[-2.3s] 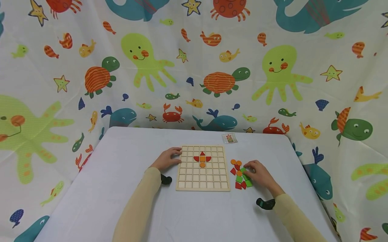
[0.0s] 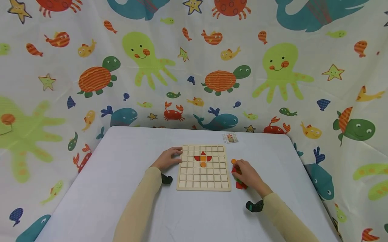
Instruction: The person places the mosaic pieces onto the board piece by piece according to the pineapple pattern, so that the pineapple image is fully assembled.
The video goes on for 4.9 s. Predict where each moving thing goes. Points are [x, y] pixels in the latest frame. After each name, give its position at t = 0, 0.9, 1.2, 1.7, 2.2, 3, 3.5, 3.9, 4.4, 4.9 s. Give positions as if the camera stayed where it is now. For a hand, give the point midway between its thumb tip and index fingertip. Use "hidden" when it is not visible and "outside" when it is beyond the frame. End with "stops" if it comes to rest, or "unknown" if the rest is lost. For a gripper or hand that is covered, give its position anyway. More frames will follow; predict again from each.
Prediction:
red quarter-circle mosaic piece: [233, 171] [231, 171] [231, 172] [233, 168] [235, 170] [233, 168] [233, 161] [230, 157] [229, 155] [226, 153]
right hand: [229, 171] [227, 173] [227, 174] [229, 171] [231, 172] [229, 169] [228, 163] [225, 158] [224, 156] [222, 154]

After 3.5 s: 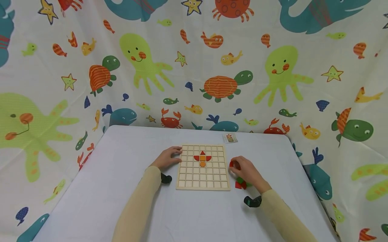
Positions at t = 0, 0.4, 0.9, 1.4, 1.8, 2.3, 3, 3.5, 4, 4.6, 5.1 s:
red quarter-circle mosaic piece: [232, 164] [229, 160] [228, 157] [225, 156] [222, 159] [216, 167] [215, 165] [210, 163] stops
right hand: [227, 166] [224, 161] [222, 158] [221, 156] [218, 160] [214, 166] [209, 165] [206, 165] [205, 166] [214, 162] [237, 167]

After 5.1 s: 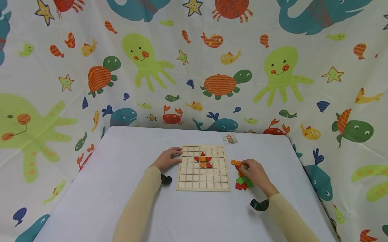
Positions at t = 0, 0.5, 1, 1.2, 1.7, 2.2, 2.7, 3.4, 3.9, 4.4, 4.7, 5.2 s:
red quarter-circle mosaic piece: [238, 167] [238, 167] [238, 167] [238, 166] [237, 166] [235, 166] [248, 159] [249, 160] [249, 161] [249, 161] [234, 158] [221, 159]
right hand: [237, 167] [235, 170] [235, 169] [235, 169] [233, 168] [232, 168] [246, 159] [247, 161] [246, 162] [245, 161] [231, 159] [217, 159]

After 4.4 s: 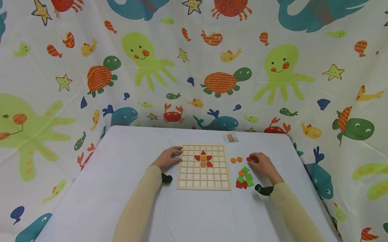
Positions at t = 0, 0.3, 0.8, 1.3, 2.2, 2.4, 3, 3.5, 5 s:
red quarter-circle mosaic piece: [249, 159] [234, 156] [221, 157] [218, 156] [218, 153] [219, 153] [253, 154] [253, 158] [250, 155]
right hand: [246, 160] [232, 157] [217, 158] [214, 156] [213, 154] [214, 153] [247, 152] [250, 159] [246, 156]

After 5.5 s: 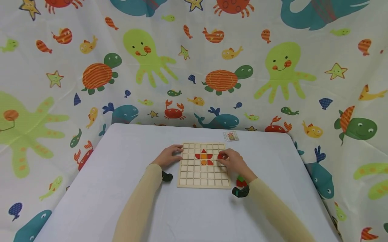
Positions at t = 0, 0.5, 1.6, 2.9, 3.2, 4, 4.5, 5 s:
red quarter-circle mosaic piece: [220, 157] [199, 162] stops
right hand: [215, 158] [194, 162] [192, 164] [209, 158] [235, 157] [239, 161] [242, 169] [246, 164]

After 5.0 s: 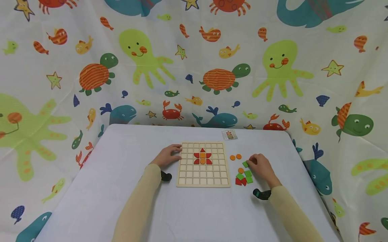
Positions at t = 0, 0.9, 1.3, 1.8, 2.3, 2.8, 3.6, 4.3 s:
green square mosaic piece: [246, 164] [246, 161] [246, 161] [226, 158] [203, 166] stops
right hand: [244, 162] [243, 162] [243, 161] [222, 159] [199, 167] [198, 168] [213, 157] [235, 155]

